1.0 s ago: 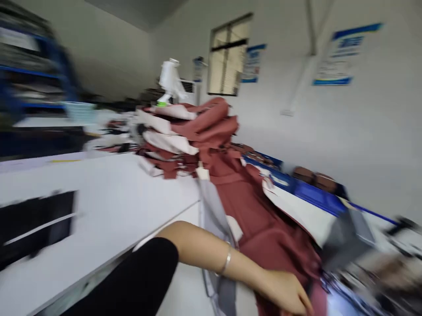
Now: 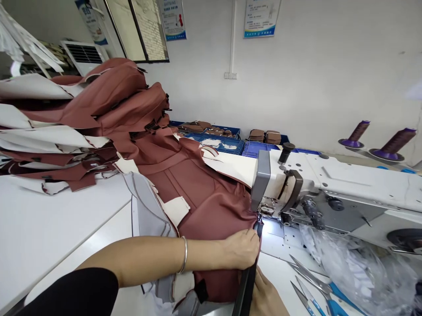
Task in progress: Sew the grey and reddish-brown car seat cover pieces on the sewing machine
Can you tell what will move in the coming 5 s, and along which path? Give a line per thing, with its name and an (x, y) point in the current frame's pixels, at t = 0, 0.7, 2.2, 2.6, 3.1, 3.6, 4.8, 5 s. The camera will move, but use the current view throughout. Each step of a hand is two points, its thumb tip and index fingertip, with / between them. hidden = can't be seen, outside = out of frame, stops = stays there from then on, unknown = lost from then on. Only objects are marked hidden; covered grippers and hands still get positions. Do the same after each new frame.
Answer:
reddish-brown and grey seat cover: (194, 197) (196, 199) (196, 193) (198, 189) (198, 185) (196, 183) (184, 194) (184, 194)
long black plastic strip: (248, 277) (250, 273) (249, 284) (253, 266) (258, 242) (260, 232) stops
left hand: (256, 251)/(255, 244) (256, 246)/(258, 239) (253, 271)/(252, 273) (257, 249)/(255, 252) unknown

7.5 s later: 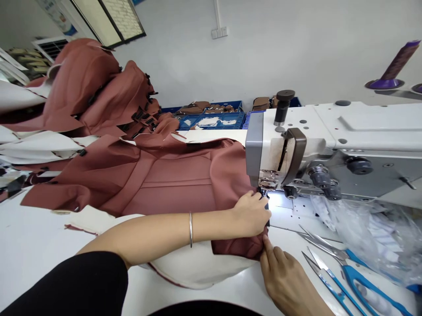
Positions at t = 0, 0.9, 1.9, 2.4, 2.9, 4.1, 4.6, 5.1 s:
reddish-brown and grey seat cover: (171, 189) (171, 184) (184, 168) (184, 163) (173, 164) hidden hidden (145, 223)
long black plastic strip: (265, 202) (262, 199) (253, 149) (253, 147) (248, 148) hidden hidden (232, 156)
left hand: (264, 221)/(263, 218) (262, 219)/(259, 205) (260, 192)/(258, 187) (259, 182)/(258, 183) (253, 198)/(255, 200) outside outside (345, 286)/(351, 281)
right hand: (274, 267)/(264, 257) (275, 253)/(265, 243) (272, 219)/(264, 208) (268, 212)/(262, 201) unknown

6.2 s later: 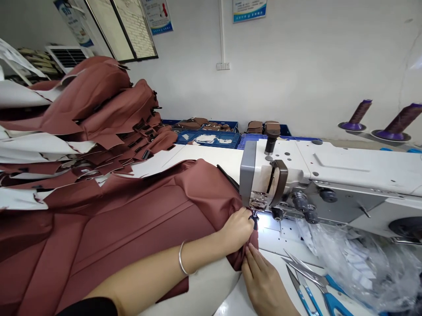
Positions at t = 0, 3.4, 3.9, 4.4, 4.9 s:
reddish-brown and grey seat cover: (129, 233) (125, 229) (135, 226) (138, 223) (142, 221)
long black plastic strip: (228, 177) (225, 169) (228, 172) stops
small black tab: (255, 222) (193, 260) (194, 257) (194, 260) hidden
left hand: (252, 228)/(249, 228) (250, 230)/(257, 222) (254, 224)/(254, 219) (252, 227)/(252, 225) (254, 225)/(249, 225)
right hand: (251, 271)/(242, 261) (241, 249)/(235, 239) (250, 253)/(239, 240) stops

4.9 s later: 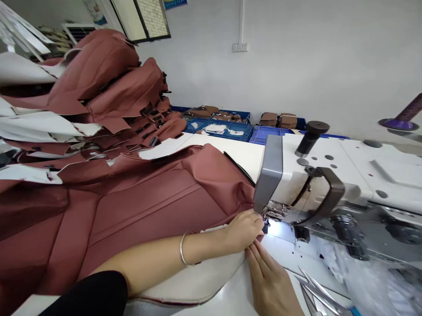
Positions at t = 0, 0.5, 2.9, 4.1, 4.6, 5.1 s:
reddish-brown and grey seat cover: (142, 215) (142, 215) (78, 242) (82, 236) (89, 230) (94, 225)
long black plastic strip: (239, 169) (239, 167) (214, 197) (215, 196) (208, 212) (202, 226)
small black tab: (265, 228) (266, 223) (230, 249) (226, 253) hidden hidden
blue-handled thread snips: (313, 305) (313, 305) hidden hidden hidden (228, 209)
left hand: (263, 231)/(258, 231) (260, 225)/(257, 224) (203, 289)/(225, 261) (195, 292)/(224, 265) unknown
right hand: (259, 269)/(246, 248) (251, 264)/(245, 240) unknown

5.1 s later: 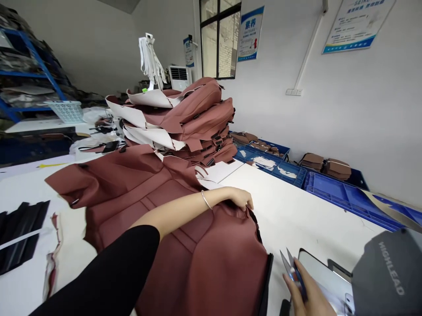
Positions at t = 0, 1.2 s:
reddish-brown and grey seat cover: (168, 233) (180, 222)
long black plastic strip: (266, 285) (266, 272)
blue-handled thread snips: (294, 274) (264, 214)
left hand: (242, 210)/(253, 211) (257, 205)/(256, 205)
right hand: (288, 275)/(294, 262) (264, 219)/(268, 210)

